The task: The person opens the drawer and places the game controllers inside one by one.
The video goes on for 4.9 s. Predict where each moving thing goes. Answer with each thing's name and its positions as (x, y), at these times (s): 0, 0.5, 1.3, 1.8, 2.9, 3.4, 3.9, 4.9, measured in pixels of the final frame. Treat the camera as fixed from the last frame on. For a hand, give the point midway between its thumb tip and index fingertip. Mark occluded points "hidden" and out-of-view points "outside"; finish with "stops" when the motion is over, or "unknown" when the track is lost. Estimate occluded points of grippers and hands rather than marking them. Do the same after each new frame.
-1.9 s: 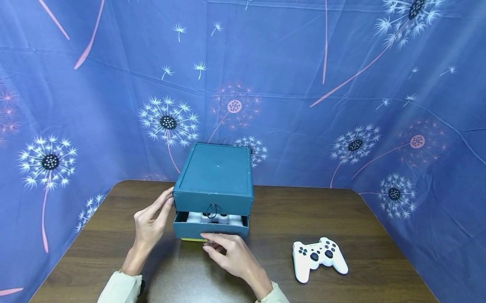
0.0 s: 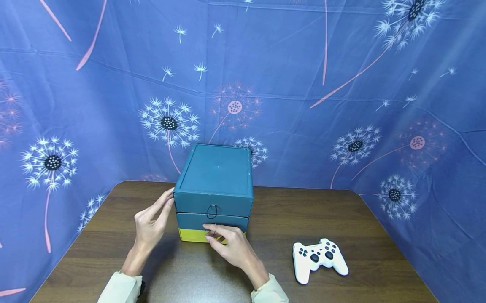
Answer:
yellow drawer: (200, 237) (200, 237) (200, 237) (200, 237) (200, 237) (209, 235) (210, 236) (210, 243)
right hand: (207, 235) (207, 234) (211, 237) (222, 241) (212, 248) (212, 251) (210, 256) (209, 274)

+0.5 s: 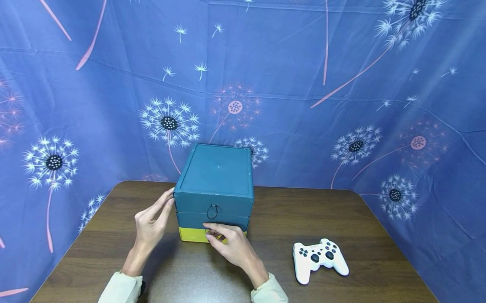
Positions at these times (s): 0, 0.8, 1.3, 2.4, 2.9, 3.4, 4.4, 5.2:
yellow drawer: (202, 236) (202, 236) (202, 236) (202, 236) (210, 236) (210, 237) (210, 244) (209, 250)
right hand: (208, 234) (211, 237) (222, 241) (213, 248) (212, 251) (211, 256) (209, 274) (207, 287)

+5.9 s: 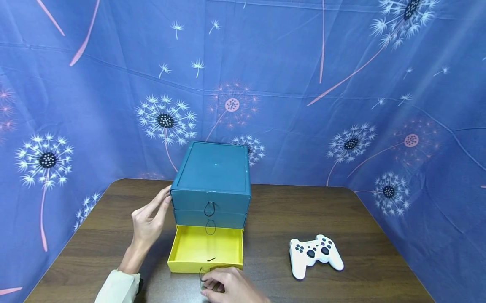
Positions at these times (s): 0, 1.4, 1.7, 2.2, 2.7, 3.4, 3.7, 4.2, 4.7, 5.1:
right hand: (205, 292) (203, 298) (205, 293) (220, 287) (234, 287) (263, 277) (279, 271) (298, 268) (324, 266) (337, 263)

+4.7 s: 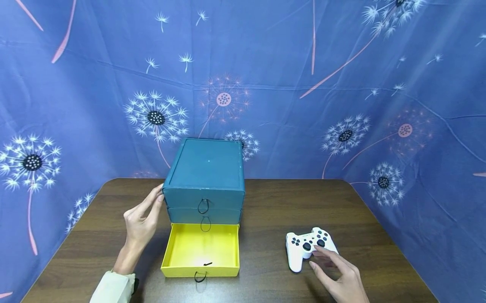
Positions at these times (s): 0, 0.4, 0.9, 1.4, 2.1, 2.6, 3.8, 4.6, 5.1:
white game controller: (312, 245) (312, 245) (312, 245) (312, 245) (311, 244) (311, 244) (299, 247) (279, 246) (265, 244)
right hand: (320, 259) (332, 256) (338, 252) (339, 250) (333, 247) (333, 248) (324, 253) (305, 251) (290, 250)

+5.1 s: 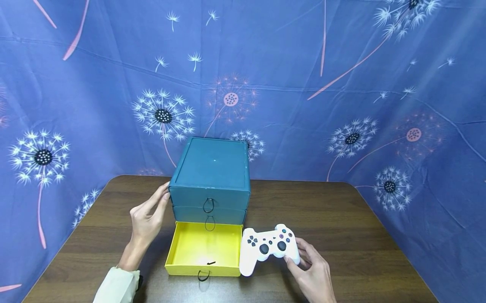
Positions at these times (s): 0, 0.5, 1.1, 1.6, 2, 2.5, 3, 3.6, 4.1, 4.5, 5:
white game controller: (270, 246) (255, 247) (239, 248) (231, 245) (225, 245) (220, 243) (219, 240) (216, 239) (215, 242) (213, 243) (209, 248)
right hand: (295, 252) (280, 253) (264, 253) (255, 252) (249, 251) (245, 250) (244, 249) (240, 249) (238, 248) stops

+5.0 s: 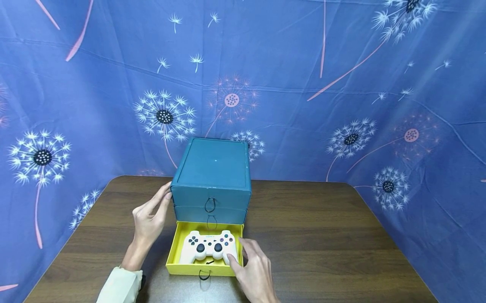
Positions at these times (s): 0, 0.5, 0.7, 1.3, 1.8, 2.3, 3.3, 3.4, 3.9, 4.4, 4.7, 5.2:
white game controller: (210, 247) (210, 247) (210, 247) (210, 247) (210, 247) (210, 247) (210, 243) (210, 243) (211, 240) (212, 237) (212, 234) (212, 230)
right hand: (237, 248) (224, 266) (212, 281) (204, 284) (201, 284) (200, 285) (202, 281) (203, 280) (204, 276) (205, 271) (205, 267) (206, 261)

